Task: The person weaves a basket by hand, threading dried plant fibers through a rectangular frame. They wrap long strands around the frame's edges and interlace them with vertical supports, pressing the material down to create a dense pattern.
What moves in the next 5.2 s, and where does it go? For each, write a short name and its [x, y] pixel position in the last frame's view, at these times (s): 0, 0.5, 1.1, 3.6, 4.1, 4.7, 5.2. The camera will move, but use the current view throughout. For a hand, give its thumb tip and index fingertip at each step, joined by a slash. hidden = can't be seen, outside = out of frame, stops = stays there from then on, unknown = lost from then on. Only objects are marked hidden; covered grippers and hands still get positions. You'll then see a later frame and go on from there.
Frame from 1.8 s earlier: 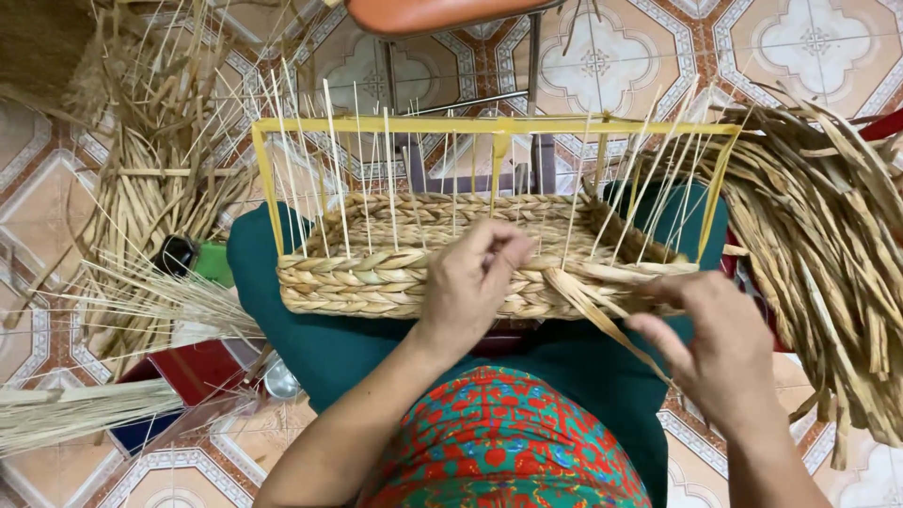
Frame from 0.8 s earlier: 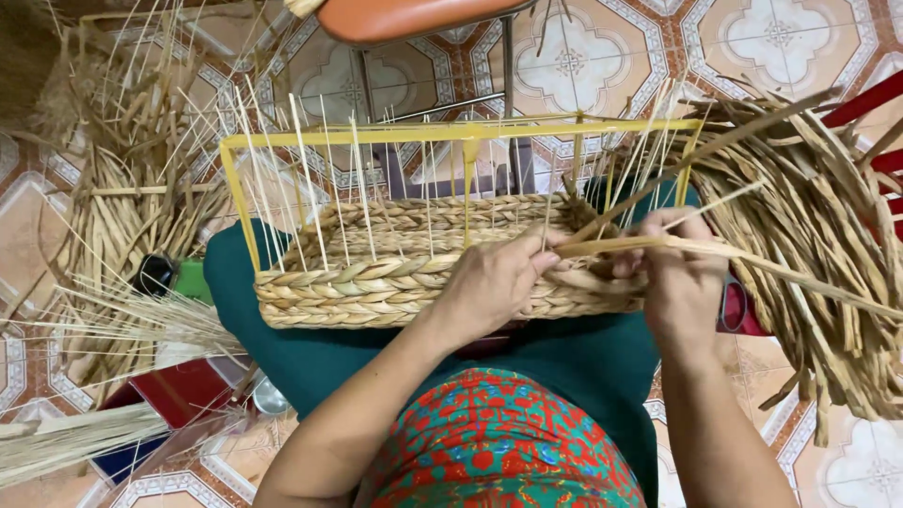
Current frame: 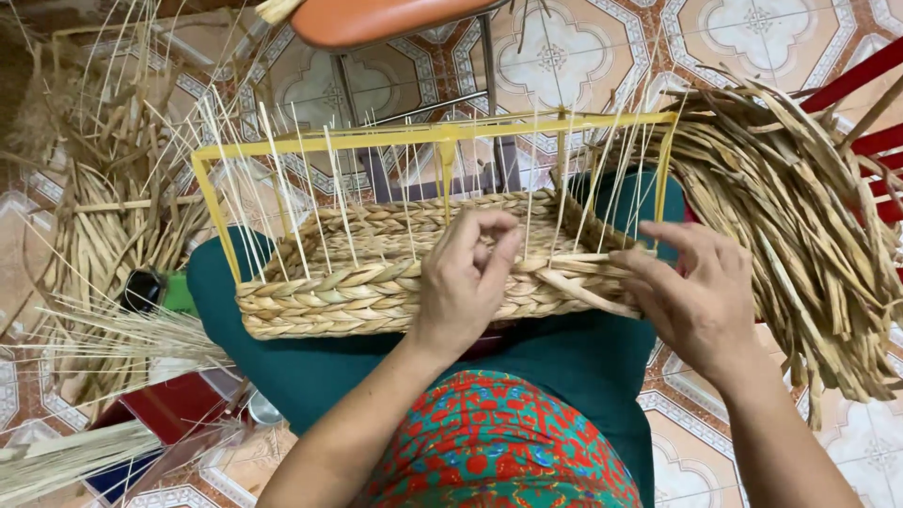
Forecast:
wide dried fiber strand: hidden hidden hidden hidden [614, 273] [742, 261] [590, 255]
left hand: [519, 244]/[517, 232] [570, 270]/[562, 263] [582, 263]/[584, 251] [655, 369]/[681, 333] [637, 284]/[644, 270] [561, 272]/[560, 245] [554, 276]/[560, 264]
right hand: [629, 282]/[622, 258] [632, 256]/[613, 224] [636, 268]/[648, 252] unknown

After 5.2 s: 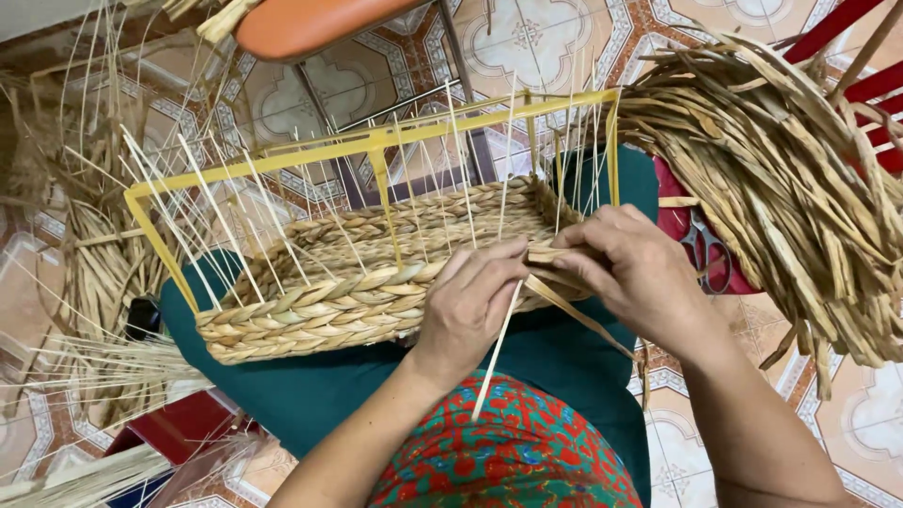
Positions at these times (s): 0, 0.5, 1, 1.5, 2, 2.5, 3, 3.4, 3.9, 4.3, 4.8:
wide dried fiber strand: [550, 257] [541, 290] [559, 287] [584, 318] [584, 318] [584, 318] [582, 279] [589, 263] [635, 219] [682, 222] [624, 251]
left hand: [518, 281]/[521, 269] [526, 259]/[519, 249] [541, 265]/[555, 258] [549, 272]/[548, 253] [563, 252]/[561, 248] [535, 231]/[530, 218] [557, 234]/[546, 209] [586, 273]/[571, 259] [565, 266]/[562, 249] [568, 258]/[567, 244] [577, 248]/[579, 245]
right hand: [560, 262]/[564, 241] [549, 284]/[560, 254] [595, 312]/[597, 301] [575, 240]/[576, 213] [637, 255]/[626, 233] [638, 265]/[650, 231] [592, 307]/[609, 243] [602, 266]/[606, 246] [616, 226]/[607, 212] [691, 215]/[676, 212] [676, 242]/[675, 222]

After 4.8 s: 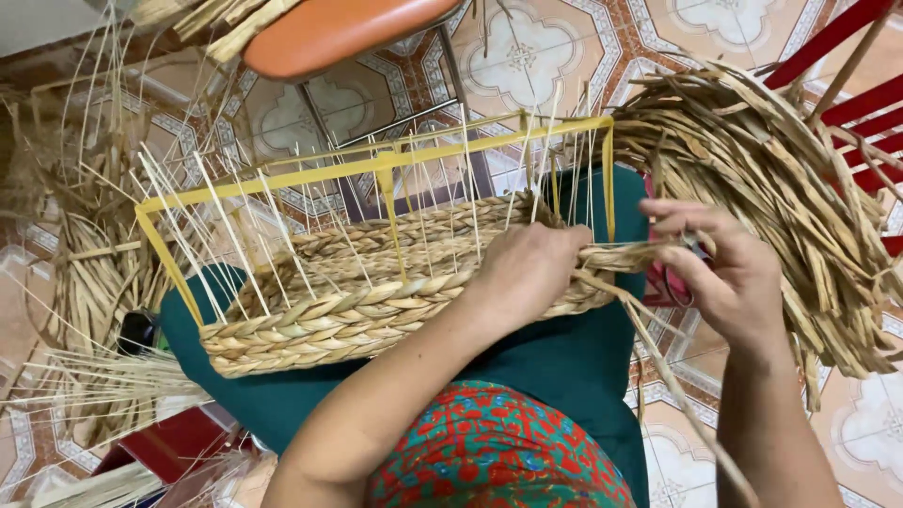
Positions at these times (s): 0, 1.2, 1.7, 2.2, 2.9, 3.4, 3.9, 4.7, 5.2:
wide dried fiber strand: [621, 257] [637, 270] [616, 279] [616, 272] [628, 275] [633, 272] [633, 269] [623, 261] [622, 260]
long dried fiber strand: hidden hidden hidden hidden [766, 272] [875, 219] hidden hidden hidden
left hand: [574, 255]/[576, 252] [607, 257]/[591, 254] [590, 245]/[577, 247] [597, 231]/[588, 241] [575, 239]/[581, 207] [581, 249]/[590, 235] [589, 231]/[589, 218] [589, 220]/[594, 238] [592, 224]/[589, 209]
right hand: [670, 248]/[668, 229] [657, 250]/[658, 240] [601, 228]/[591, 201] [650, 239]/[638, 220] [760, 294]/[784, 288] outside outside [620, 238]/[608, 232] [631, 287]/[628, 286]

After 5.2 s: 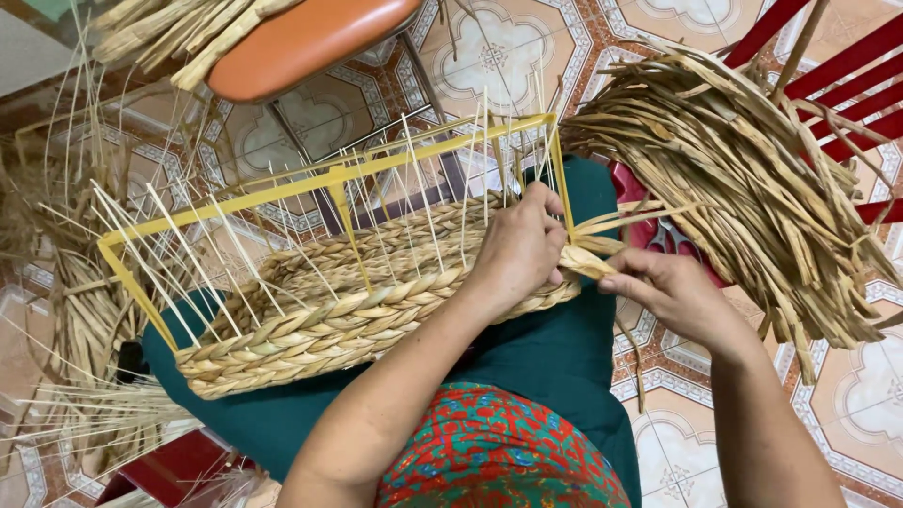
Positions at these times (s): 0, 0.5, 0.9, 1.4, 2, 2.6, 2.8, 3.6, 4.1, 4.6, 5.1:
woven basket with yellow rectangular frame: [361, 268] [364, 268] [323, 245] [409, 279] [345, 325] [345, 339] [336, 350] [329, 342] [330, 349] [347, 332] [320, 364]
left hand: [560, 228]/[556, 213] [590, 232]/[561, 216] [519, 143]/[509, 134] [170, 440]/[192, 344] [244, 449]/[173, 419] [254, 459]/[246, 414] [239, 461]/[252, 432] [241, 431]/[259, 407] [275, 458]/[284, 417] [260, 443]/[243, 422] [289, 431]/[282, 415]
right hand: [607, 285]/[605, 284] [576, 220]/[570, 205] [617, 247]/[613, 221] [669, 250]/[611, 182] [535, 299]/[584, 251] [293, 410]/[274, 383] [304, 383]/[305, 377] [367, 428]/[327, 420] [323, 443]/[298, 427] [313, 374]/[295, 351] [337, 469]/[311, 434]

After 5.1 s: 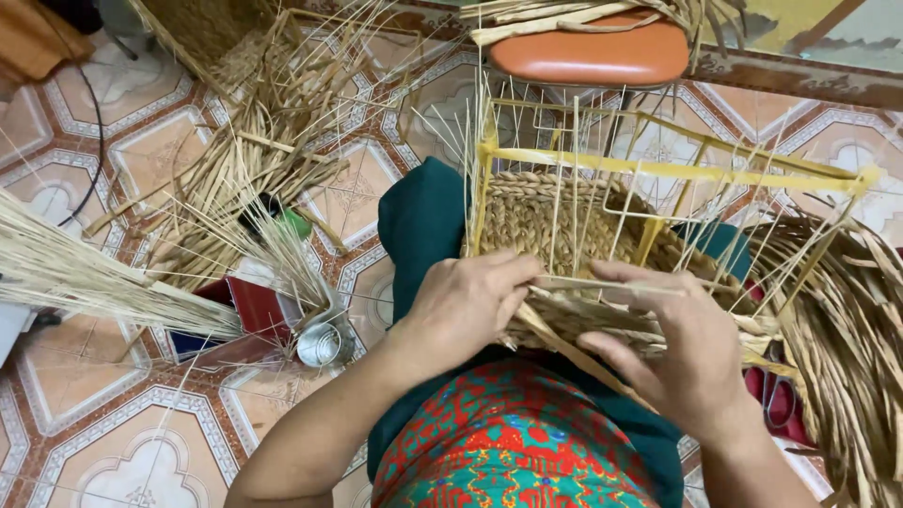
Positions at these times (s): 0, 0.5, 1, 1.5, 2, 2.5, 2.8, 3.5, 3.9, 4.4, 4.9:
left hand: [528, 293]/[533, 279] [500, 286]/[495, 263] [550, 303]/[537, 293] [519, 291]/[528, 283] [569, 308]/[584, 282] [554, 300]/[540, 262] [564, 311]/[575, 300] [547, 306]/[560, 285] [541, 308]/[563, 285] [590, 309]/[619, 289] [563, 305]/[552, 275]
right hand: [581, 334]/[602, 293] [582, 350]/[599, 320] [619, 334]/[606, 314] [625, 274]/[613, 270] [652, 336]/[668, 308] [569, 367]/[601, 316] [645, 354]/[631, 305] [650, 285]/[638, 282] [630, 288]/[625, 283] [620, 338]/[656, 292] [618, 369]/[641, 339]

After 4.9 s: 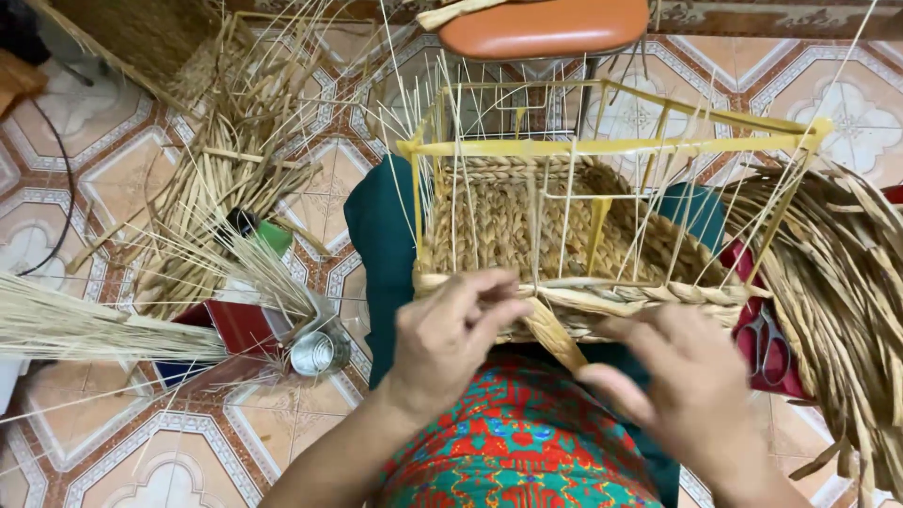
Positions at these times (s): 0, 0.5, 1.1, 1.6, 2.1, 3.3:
left hand: [524, 304]/[508, 274] [578, 313]/[565, 288] [537, 286]/[549, 265] [570, 289]/[582, 281] [554, 304]/[542, 251] [585, 280]/[570, 283]
right hand: [594, 359]/[613, 326] [635, 302]/[626, 282] [618, 291]/[610, 286] [645, 317]/[664, 293] [588, 367]/[627, 312] [629, 275]/[618, 237]

